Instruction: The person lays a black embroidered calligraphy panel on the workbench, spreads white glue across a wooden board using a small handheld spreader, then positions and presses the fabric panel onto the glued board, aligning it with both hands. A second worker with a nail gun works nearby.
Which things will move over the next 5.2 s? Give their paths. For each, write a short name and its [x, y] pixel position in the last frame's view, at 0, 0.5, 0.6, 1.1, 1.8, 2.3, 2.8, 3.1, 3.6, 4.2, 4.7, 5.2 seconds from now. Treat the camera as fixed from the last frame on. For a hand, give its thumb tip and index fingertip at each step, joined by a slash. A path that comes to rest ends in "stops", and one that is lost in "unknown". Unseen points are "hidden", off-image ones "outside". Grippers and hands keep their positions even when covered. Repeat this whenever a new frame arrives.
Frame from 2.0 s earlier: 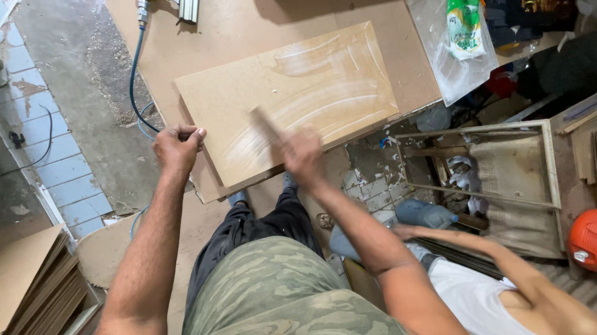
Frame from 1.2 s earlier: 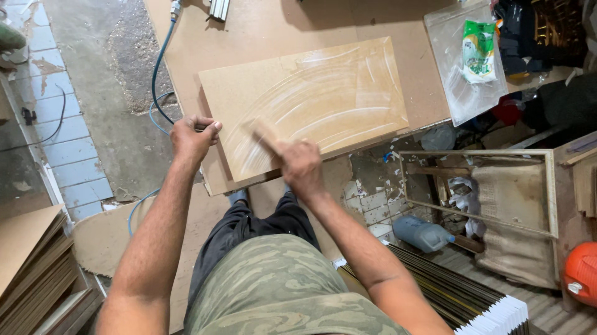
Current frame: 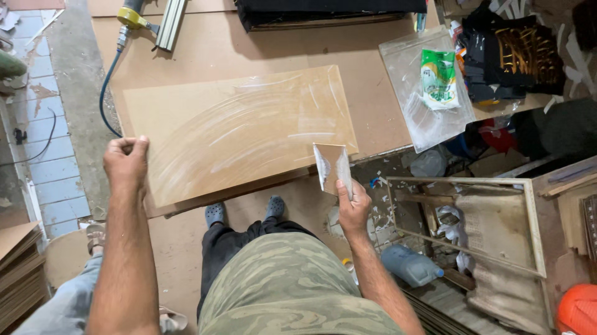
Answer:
glue-coated wooden board: [241, 132] [262, 70] [265, 74] [276, 87] [284, 94] [286, 94] [288, 95] [317, 157] [275, 137] [238, 131] [233, 134] [241, 128]
small square glue spreader: [333, 169] [393, 151] [394, 154] [344, 173] [339, 164] [301, 145] [334, 204] [383, 230] [380, 154] [342, 133] [319, 184] [295, 158]
left hand: [146, 136]/[138, 139] [233, 174]/[229, 173] [269, 183]/[268, 182] [259, 158]/[258, 139] [251, 159]/[247, 130] [238, 147]/[246, 130] [252, 166]/[263, 149] [273, 192]/[262, 155] [223, 196]/[193, 160] [198, 197]/[157, 174] [198, 200]/[163, 179] [197, 199]/[162, 178]
right hand: [341, 182]/[341, 179] [405, 166]/[400, 161] [406, 168]/[401, 163] [358, 185]/[358, 179] [334, 184]/[337, 177] [298, 164]/[300, 159] [334, 218]/[332, 212] [383, 240]/[382, 234] [391, 165]/[386, 161] [360, 138]/[359, 143] [349, 180]/[338, 174] [323, 164]/[322, 163]

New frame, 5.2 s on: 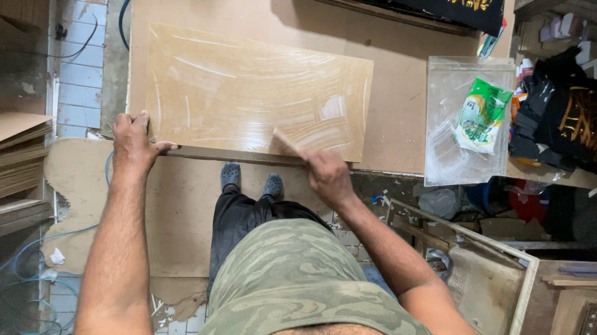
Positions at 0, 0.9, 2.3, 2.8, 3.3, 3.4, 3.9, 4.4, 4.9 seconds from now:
glue-coated wooden board: [258, 96] [247, 100] [228, 103] [256, 85] stops
small square glue spreader: [291, 145] [283, 130] [404, 149] stops
black fabric panel with gold calligraphy: [576, 121] [576, 121] [576, 121] [576, 121] outside outside outside [538, 203] [518, 266]
left hand: [175, 150]/[146, 115] [174, 151]/[147, 128] [183, 131]/[171, 124] unknown
right hand: [312, 161]/[311, 160] [310, 149]/[313, 141] [356, 168]/[367, 159] [536, 156]/[557, 152] [577, 136]/[587, 137] [591, 135]/outside outside [577, 242]/[587, 249] outside

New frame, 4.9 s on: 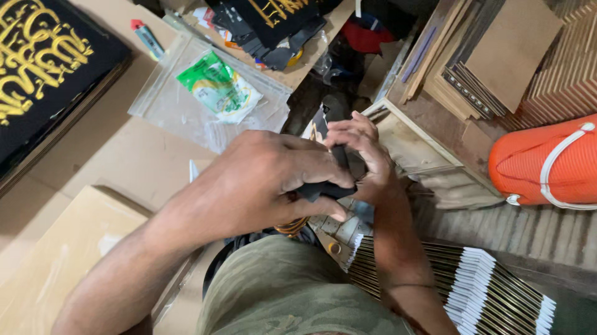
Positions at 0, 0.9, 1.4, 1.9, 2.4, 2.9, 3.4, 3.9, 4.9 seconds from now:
black fabric panel with gold calligraphy: [322, 177] outside outside outside [79, 319] [74, 317] stops
right hand: [321, 184]/[332, 142] [280, 258]/[276, 253] [241, 277]/[240, 274] [163, 249]/[166, 241] [65, 206]/[66, 202] [54, 201]/[55, 194] [53, 199]/[56, 195] [97, 204]/[103, 196] [104, 210]/[113, 208]

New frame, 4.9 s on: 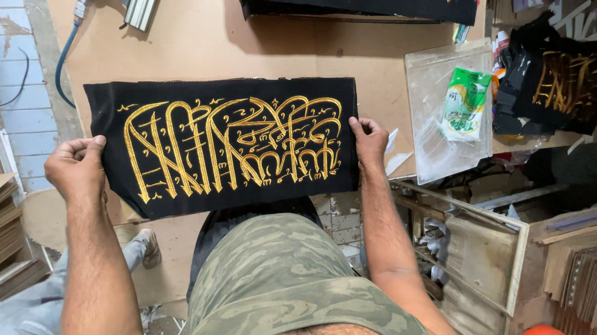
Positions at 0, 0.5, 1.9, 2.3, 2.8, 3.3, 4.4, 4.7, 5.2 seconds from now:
left hand: [100, 138]/[93, 140] [101, 128]/[102, 133] [110, 162]/[98, 181] [105, 186]/[103, 197] [105, 185]/[105, 202] [97, 179]/[108, 186] [74, 92]/[76, 109] [158, 117]/[111, 89] [176, 128]/[117, 89]
right hand: [352, 117]/[353, 120] [354, 116]/[348, 125] [344, 99]/[346, 110] [345, 102]/[346, 110] [353, 150]/[355, 157] [352, 149]/[351, 155] [353, 85]/[352, 98] [314, 104]/[341, 78] [303, 118]/[335, 80]

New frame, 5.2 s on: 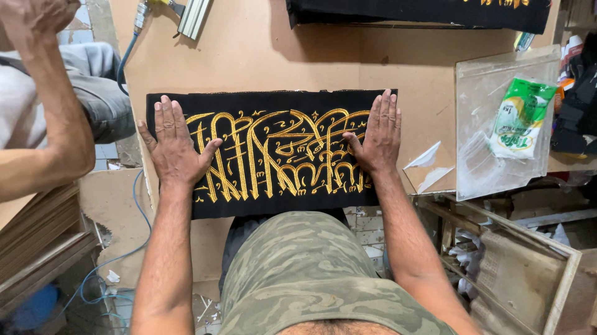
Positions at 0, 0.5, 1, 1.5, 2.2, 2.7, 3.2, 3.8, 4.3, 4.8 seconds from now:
left hand: [223, 141]/[173, 104] [198, 132]/[138, 103] [220, 163]/[171, 128] [222, 168]/[169, 127] [218, 164]/[171, 129] [217, 146]/[169, 112] [218, 144]/[167, 106] [218, 143]/[172, 107] [212, 165]/[167, 143] [215, 185]/[169, 160]
right hand: [345, 134]/[381, 96] [343, 132]/[381, 95] [344, 157]/[378, 117] [346, 157]/[379, 118] [277, 156]/[303, 106] [344, 132]/[387, 95] [343, 130]/[384, 97] [291, 179]/[320, 133] [360, 176]/[398, 147] [352, 182]/[390, 148]

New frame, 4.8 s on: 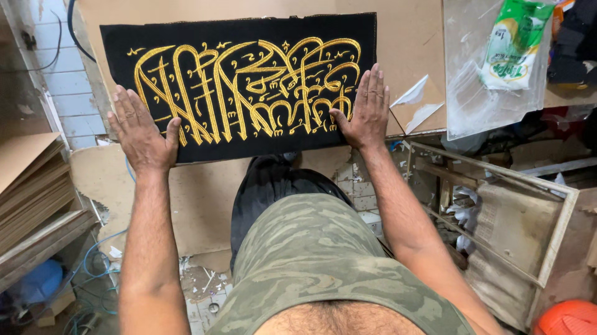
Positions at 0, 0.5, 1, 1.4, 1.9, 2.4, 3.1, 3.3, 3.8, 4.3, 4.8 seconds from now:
black fabric panel with gold calligraphy: [247, 90] [243, 90] [247, 88] [244, 86] [243, 89] [246, 84] [242, 84] [239, 83] [234, 83] stops
left hand: [181, 119]/[128, 92] [183, 119]/[126, 94] [180, 118]/[128, 92] [183, 120]/[127, 91] [189, 125]/[127, 92] [191, 121]/[125, 90] [279, 107]/[239, 62] [204, 107]/[147, 73] [210, 83]/[155, 36] [151, 43]/outside [156, 81]/[82, 42]
right hand: [329, 111]/[369, 70] [323, 108]/[359, 73] [212, 152]/[209, 107] [341, 125]/[378, 94] [320, 55]/[369, 8] [353, 136]/[389, 100] [302, 86]/[339, 48] [303, 85]/[340, 47] [298, 83]/[334, 45] stops

